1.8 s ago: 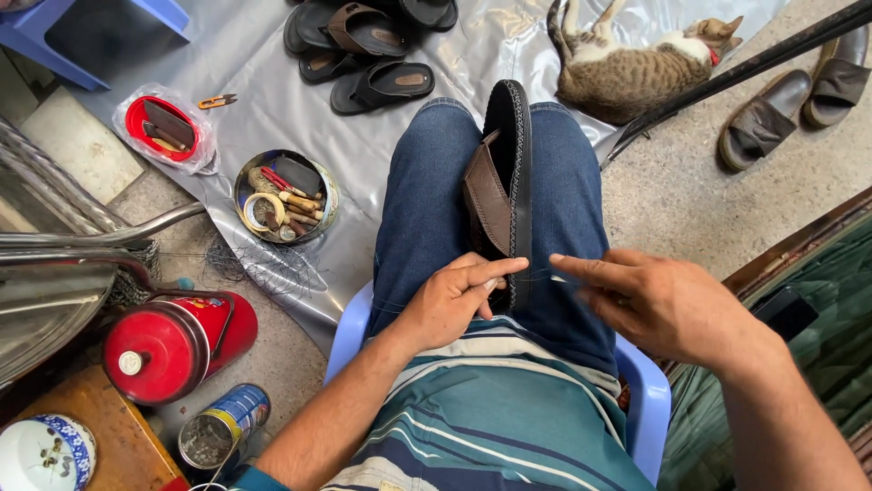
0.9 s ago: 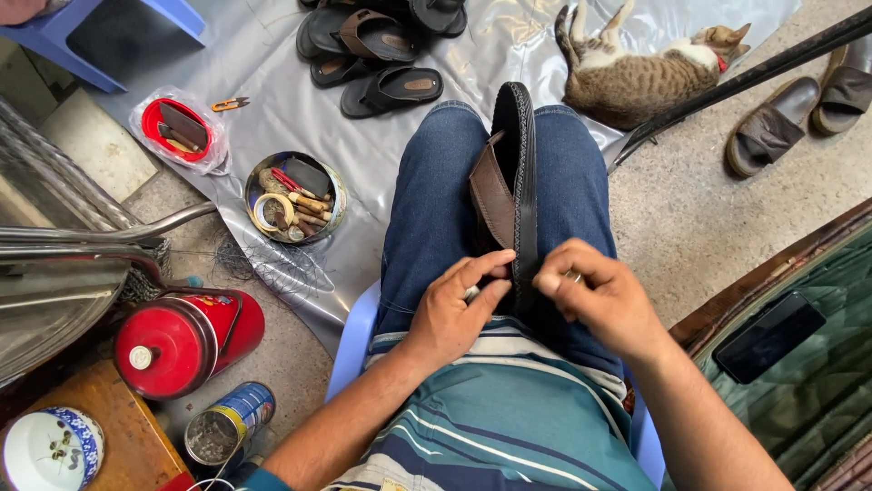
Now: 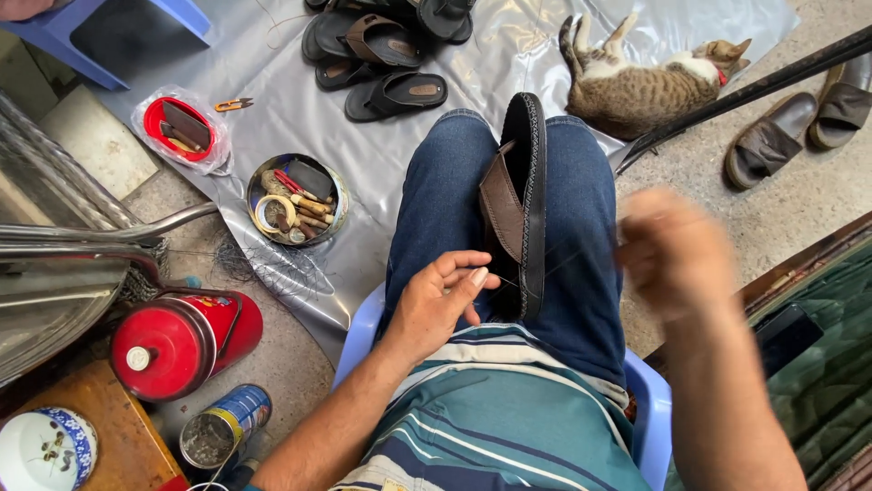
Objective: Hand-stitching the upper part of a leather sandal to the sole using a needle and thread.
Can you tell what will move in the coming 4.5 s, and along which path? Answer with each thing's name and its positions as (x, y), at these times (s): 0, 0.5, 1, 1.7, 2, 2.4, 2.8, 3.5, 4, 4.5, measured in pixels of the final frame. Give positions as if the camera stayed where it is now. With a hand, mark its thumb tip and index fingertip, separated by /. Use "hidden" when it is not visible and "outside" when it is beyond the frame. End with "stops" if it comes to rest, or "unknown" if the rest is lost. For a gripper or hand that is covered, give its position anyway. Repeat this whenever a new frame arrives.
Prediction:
wooden-handled stitching awl: (638, 252) (606, 292) (580, 280) (599, 294) (594, 297) (612, 309) (612, 271) (580, 290) stops
thin stitching thread: (525, 285) (538, 288) (534, 289) (542, 291) (540, 293) (547, 304) (453, 266) (516, 296) (420, 279) (415, 281)
left hand: (483, 276)/(489, 262) (489, 314)/(502, 303) (494, 320)/(504, 309) (514, 331)/(519, 288) (518, 288)/(524, 268) (523, 320)/(529, 282) (272, 239)/(276, 225) (528, 311)/(518, 257) (541, 303)/(535, 257) (541, 301)/(537, 257)
right hand: (647, 211)/(664, 232) (587, 285)/(579, 255) (551, 277)/(555, 265) (561, 287)/(558, 284) (556, 292)/(549, 282) (565, 314)/(568, 319) (602, 285)/(567, 254) (577, 298)/(544, 287) (581, 307)/(550, 290) (567, 298)/(549, 288)

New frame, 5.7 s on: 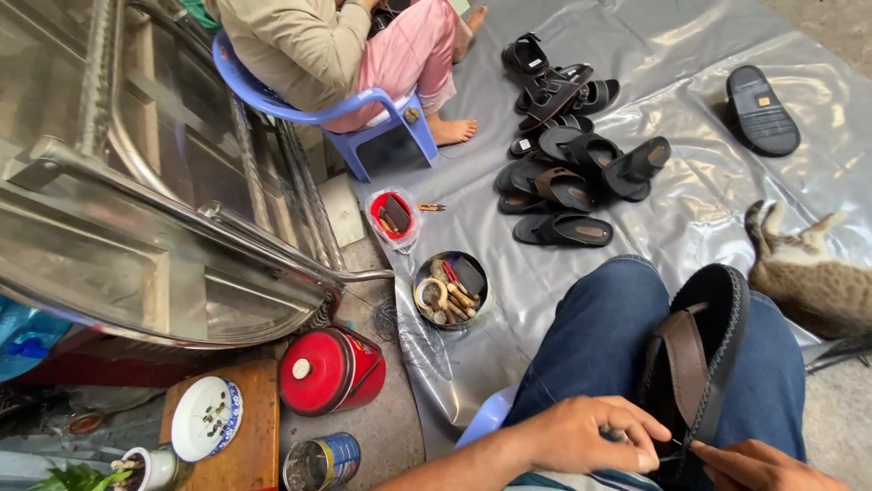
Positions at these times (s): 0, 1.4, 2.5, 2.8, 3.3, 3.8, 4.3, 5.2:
wooden-handled stitching awl: (715, 461) outside (751, 441) (751, 449) (749, 466) (768, 476) (757, 487) (810, 449)
thin stitching thread: (670, 456) (700, 452) (697, 446) (696, 445) (685, 438) (702, 439) (685, 449) (615, 395)
left hand: (650, 461)/(652, 458) (650, 425)/(695, 416) (649, 418)/(653, 415) (628, 426)/(639, 419) (636, 447)/(649, 445) (614, 460)/(614, 485) (658, 440)/(663, 419) (517, 344)/(526, 343)
right hand: (715, 475)/(691, 442) outside/(716, 447) (723, 439)/(715, 435) outside (709, 448)/(712, 439) (727, 454)/(722, 450) (715, 462)/(707, 449) (794, 462)/(767, 419)

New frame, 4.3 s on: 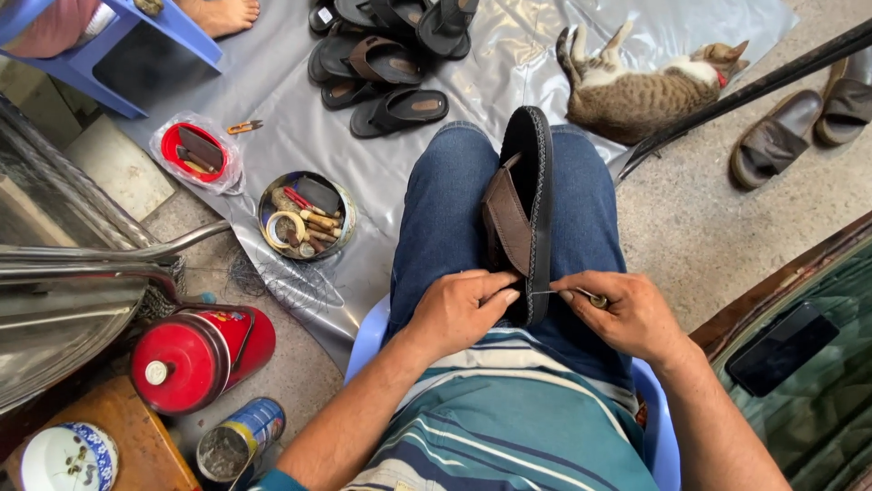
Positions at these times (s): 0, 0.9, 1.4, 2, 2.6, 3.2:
wooden-handled stitching awl: (595, 299) (625, 254) (593, 293) (582, 287) stops
thin stitching thread: (540, 292) (468, 273) (493, 285) (416, 278) (418, 277) hidden
left hand: (517, 294)/(518, 273) (363, 259)/(371, 255) (443, 273)/(461, 258) (527, 304)/(513, 253) (536, 293)/(533, 255) (540, 295)/(533, 257)
right hand: (564, 292)/(556, 283) (615, 271)/(593, 241) (584, 304)/(547, 283) (575, 294)/(543, 282) (573, 294)/(552, 280) (564, 295)/(551, 284)

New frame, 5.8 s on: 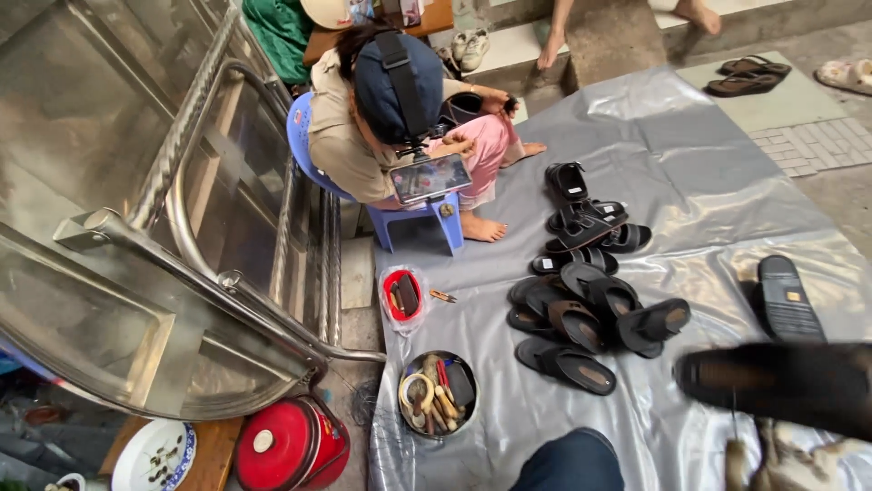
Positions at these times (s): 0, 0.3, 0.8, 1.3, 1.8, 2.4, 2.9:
black sandal with brown leather strap and stitched edge: hidden (813, 367) (697, 357) (647, 354) (638, 375) (633, 377) (614, 346)
wooden-handled stitching awl: hidden (680, 321) (617, 348) (586, 379) (574, 398) (571, 402) (543, 365)

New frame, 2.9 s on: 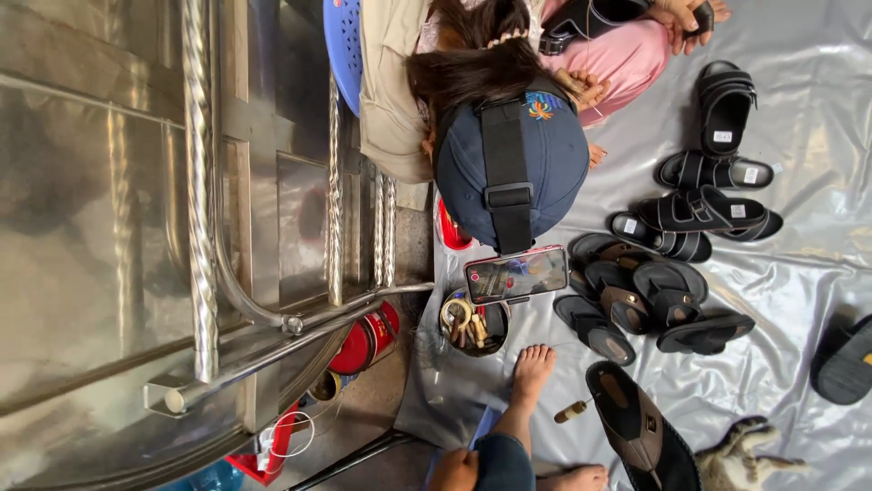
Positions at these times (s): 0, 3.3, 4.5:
black sandal with brown leather strap and stitched edge: (640, 431) outside outside
wooden-handled stitching awl: (571, 411) outside outside
left hand: (532, 388)/(529, 390) (475, 482)/(483, 462) outside
right hand: (711, 466)/(713, 460) outside outside

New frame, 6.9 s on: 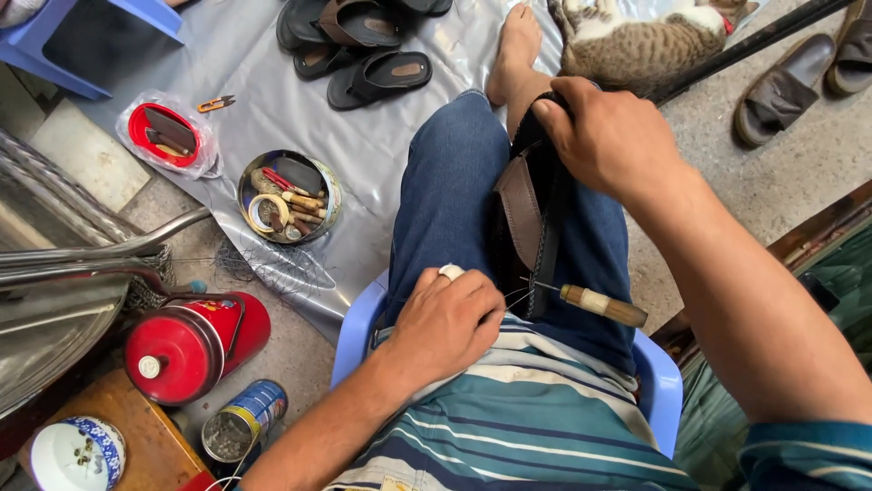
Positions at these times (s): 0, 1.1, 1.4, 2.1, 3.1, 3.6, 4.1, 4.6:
wooden-handled stitching awl: (601, 304) (577, 298) (639, 282) (595, 287) (871, 248) (592, 277) (603, 283) (602, 289)
thin stitching thread: (516, 295) (557, 277) (566, 272) (539, 283) (560, 270) (538, 279) (539, 282) (544, 284)
left hand: (496, 311)/(495, 312) (521, 290)/(549, 254) (527, 277)/(551, 244) (509, 300)/(513, 268) (491, 287)/(499, 278) (502, 307)/(510, 303) (529, 310)/(520, 263) (520, 292)/(523, 262)
right hand: (543, 104)/(557, 89) (571, 314)/(544, 280) (635, 315)/(606, 267) (567, 290)/(561, 299) outside (562, 276)/(564, 267) (563, 279)/(561, 272) (564, 288)/(565, 286)

